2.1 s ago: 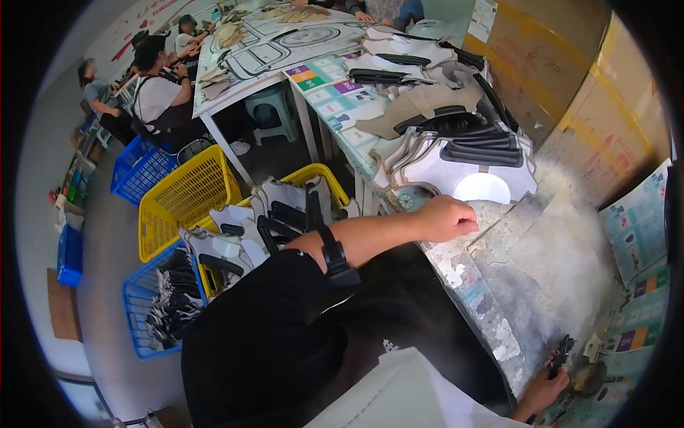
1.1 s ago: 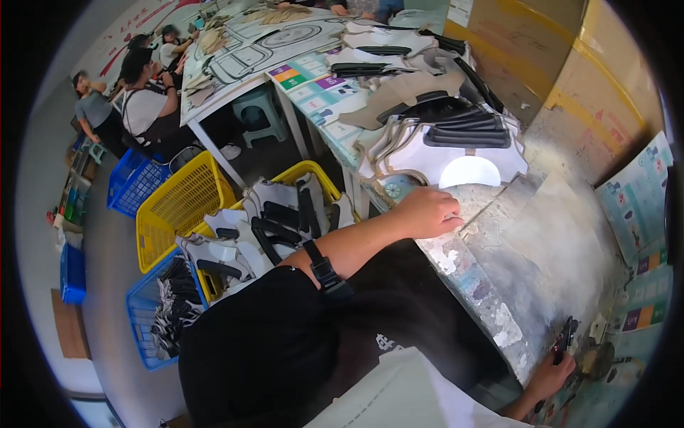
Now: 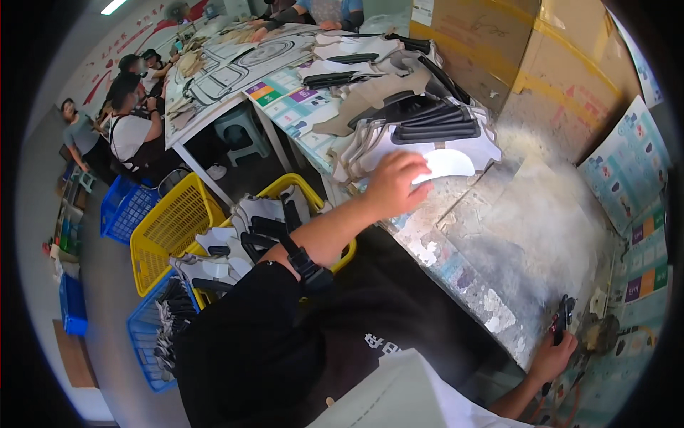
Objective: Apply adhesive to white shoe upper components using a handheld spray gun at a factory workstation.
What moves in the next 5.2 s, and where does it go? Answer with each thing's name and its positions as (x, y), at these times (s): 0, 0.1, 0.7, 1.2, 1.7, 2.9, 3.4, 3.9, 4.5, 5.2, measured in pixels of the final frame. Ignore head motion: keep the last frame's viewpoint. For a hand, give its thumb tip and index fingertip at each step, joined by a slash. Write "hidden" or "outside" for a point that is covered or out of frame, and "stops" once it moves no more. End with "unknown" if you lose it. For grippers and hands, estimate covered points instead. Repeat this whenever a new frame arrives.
left hand: (431, 190)/(427, 176) (426, 173)/(422, 155) (413, 161)/(406, 130) (413, 160)/(406, 129) (409, 159)/(404, 128) (404, 134)/(423, 117) unknown
right hand: (555, 334)/(564, 333) (555, 334)/(565, 333) (554, 328)/(564, 333) (559, 322)/(577, 305) (608, 345)/(623, 306) unknown

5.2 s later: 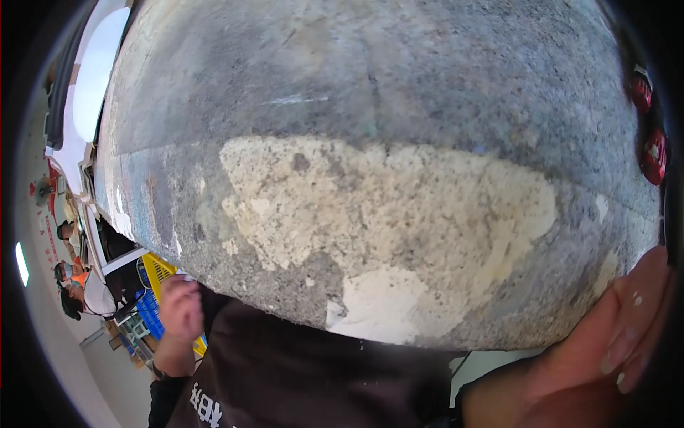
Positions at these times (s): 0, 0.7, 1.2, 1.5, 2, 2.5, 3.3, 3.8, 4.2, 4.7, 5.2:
left hand: (191, 301)/(190, 298) (91, 242)/(94, 246) (155, 302)/(171, 292) (54, 251)/(58, 265) (43, 239)/(47, 252) (134, 332)/(172, 347) (89, 383)/(119, 389) (131, 312)/(168, 331) (150, 341)/(190, 338) (84, 270)/(86, 277) (69, 269)/(67, 278)

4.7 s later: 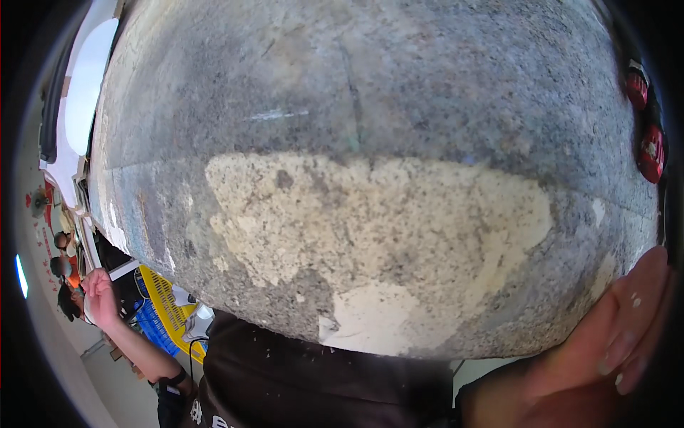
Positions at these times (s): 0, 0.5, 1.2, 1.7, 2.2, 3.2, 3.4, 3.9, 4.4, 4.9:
left hand: (82, 282)/(84, 289) (67, 281)/(66, 289) (173, 281)/(170, 267) (221, 263)/(225, 259) (218, 261)/(229, 250) (235, 238)/(232, 227) (130, 242)/(126, 222) (81, 124)/(64, 121) unknown

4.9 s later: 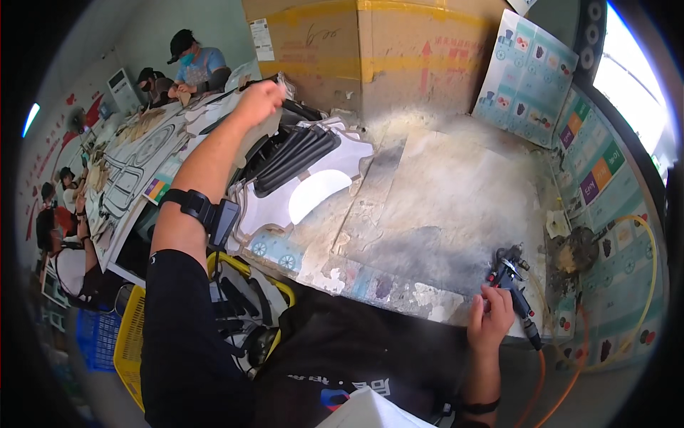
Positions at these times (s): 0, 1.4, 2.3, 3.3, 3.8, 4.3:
black spray gun with red knobs: (509, 280) (509, 280) (509, 280) (507, 273) (507, 271) (555, 262)
white shoe upper with black collar: (308, 181) (308, 181) (308, 181) (377, 196) (387, 171) (474, 230)
small stack of white shoe uppers: hidden hidden hidden (364, 201) (369, 179) (364, 171)
left hand: (284, 97)/(282, 95) (211, 332)/(201, 336) (262, 204)/(258, 183) (344, 184)/(355, 154) (361, 155)/(364, 141) (462, 209)/(457, 197)
right hand: (478, 300)/(484, 291) (489, 294)/(490, 286) (488, 297)/(490, 290) (510, 301)/(523, 277) (512, 301)/(520, 279) (551, 299)/(559, 267)

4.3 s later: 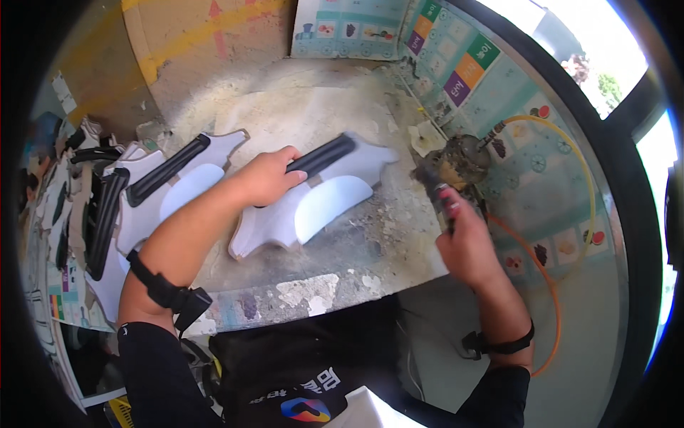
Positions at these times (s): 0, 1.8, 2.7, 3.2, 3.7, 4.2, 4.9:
black spray gun with red knobs: (436, 190) (295, 204) (287, 250) (282, 254) (329, 211) (380, 177) (418, 155)
left hand: (296, 174)/(288, 160) (138, 225)/(142, 216) (125, 217)/(129, 207) stops
right hand: (448, 231)/(443, 195) (311, 243)/(327, 244) (305, 280)/(318, 288) (297, 289)/(311, 295) (344, 238)/(349, 254) (384, 198)/(388, 216) (413, 165)/(412, 174)

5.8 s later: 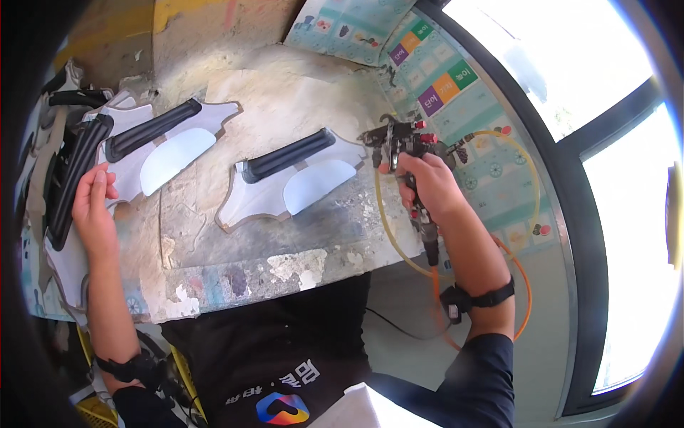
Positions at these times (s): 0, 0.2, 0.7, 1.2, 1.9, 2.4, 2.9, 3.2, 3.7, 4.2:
black spray gun with red knobs: (401, 142) (394, 167) (378, 188) (365, 216) (397, 154) (353, 197) (355, 188) (324, 197) (366, 235) (354, 280)
white shoe upper with black collar: (297, 174) (297, 174) (297, 174) (297, 174) (297, 174) (297, 174) (297, 174) (297, 174) (294, 174) (302, 187)
left hand: (99, 175)/(106, 165) (100, 175)/(107, 164) (98, 175)/(105, 163) (97, 173)/(104, 163) (98, 174)/(104, 164) (101, 173)/(107, 163) (135, 171)/(139, 163) (244, 147)/(245, 143) (285, 157)/(279, 148) (275, 167)/(272, 151)
right hand: (404, 160)/(394, 174) (393, 184)/(390, 200) (382, 214)/(379, 228) (370, 247)/(372, 258) (391, 171)/(389, 184) (360, 219)/(355, 234) (357, 214)/(352, 228) (334, 226)/(340, 233) (375, 261)/(363, 265) (367, 306)/(353, 281)

